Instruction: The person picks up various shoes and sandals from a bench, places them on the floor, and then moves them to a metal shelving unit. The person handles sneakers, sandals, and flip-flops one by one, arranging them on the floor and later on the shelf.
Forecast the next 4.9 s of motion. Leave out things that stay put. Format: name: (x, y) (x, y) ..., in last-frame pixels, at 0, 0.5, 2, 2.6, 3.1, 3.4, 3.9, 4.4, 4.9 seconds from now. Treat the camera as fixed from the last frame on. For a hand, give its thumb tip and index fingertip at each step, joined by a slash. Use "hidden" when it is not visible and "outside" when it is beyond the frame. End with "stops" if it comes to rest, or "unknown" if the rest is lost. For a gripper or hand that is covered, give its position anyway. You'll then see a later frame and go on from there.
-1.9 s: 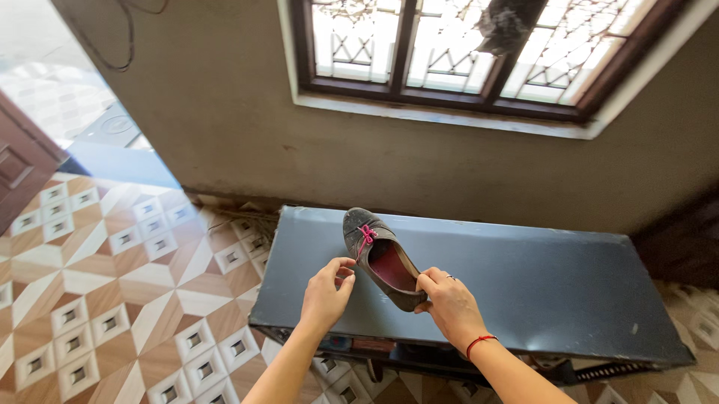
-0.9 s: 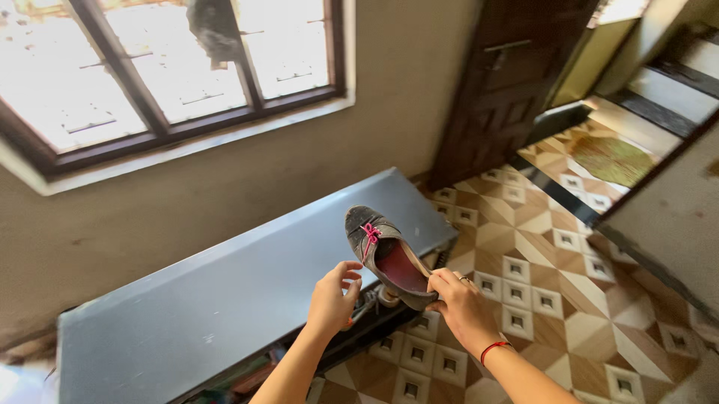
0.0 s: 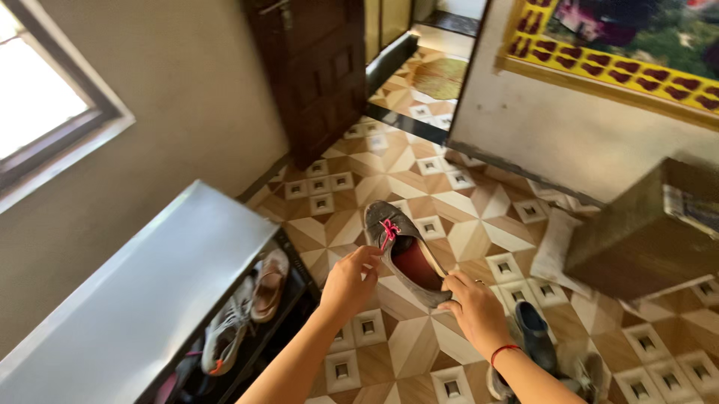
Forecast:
dark grey shoe with pink laces: (407, 254) (477, 273) (545, 359) (545, 365) (539, 368) (539, 368) (539, 368) (539, 368) hidden
left hand: (372, 272)/(378, 254) (459, 267)/(466, 254) (496, 342)/(501, 334) (502, 342)/(506, 336) (493, 339)/(495, 332) (477, 333)/(478, 325) (440, 323)/(443, 315) (390, 330)/(392, 320) (335, 336)/(337, 323)
right hand: (440, 306)/(448, 290) (515, 322)/(526, 309) (550, 383)/(562, 378) (555, 379)/(570, 372) (550, 379)/(555, 376) (529, 370)/(534, 364) (493, 353)/(495, 344) (439, 347)/(441, 339) (384, 344)/(381, 335)

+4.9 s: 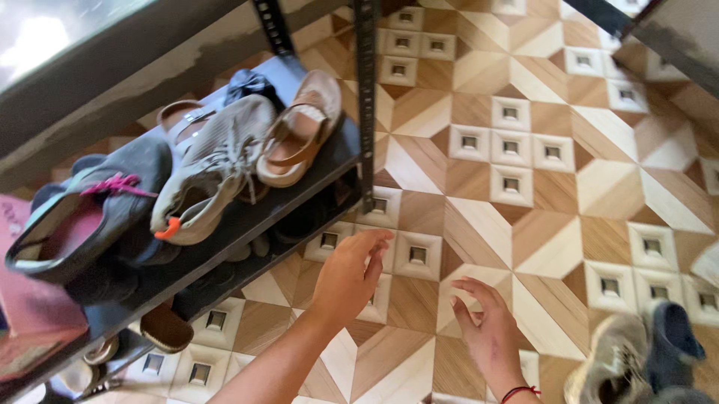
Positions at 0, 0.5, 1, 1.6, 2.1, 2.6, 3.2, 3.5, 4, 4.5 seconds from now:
light grey sneaker with orange heel tab: (213, 171) (213, 171) (213, 171) (213, 171) (213, 171) (204, 172) (214, 178) (210, 182) (201, 187) (199, 194)
left hand: (378, 254)/(390, 233) (333, 219)/(337, 203) (235, 204)/(236, 194) (121, 205)/(95, 194) (107, 205)/(71, 185) (195, 224)/(137, 177) (194, 219)/(148, 186) (193, 213)/(150, 182) (215, 217)/(185, 187) (217, 218)/(190, 189)
right hand: (455, 300)/(454, 283) (391, 232)/(390, 219) (304, 171)/(304, 157) (262, 173)/(262, 147) (303, 172)/(306, 147) (285, 184)/(285, 143) (288, 189)/(283, 133) (298, 184)/(299, 142) (290, 146)/(301, 134) (301, 144)/(307, 147)

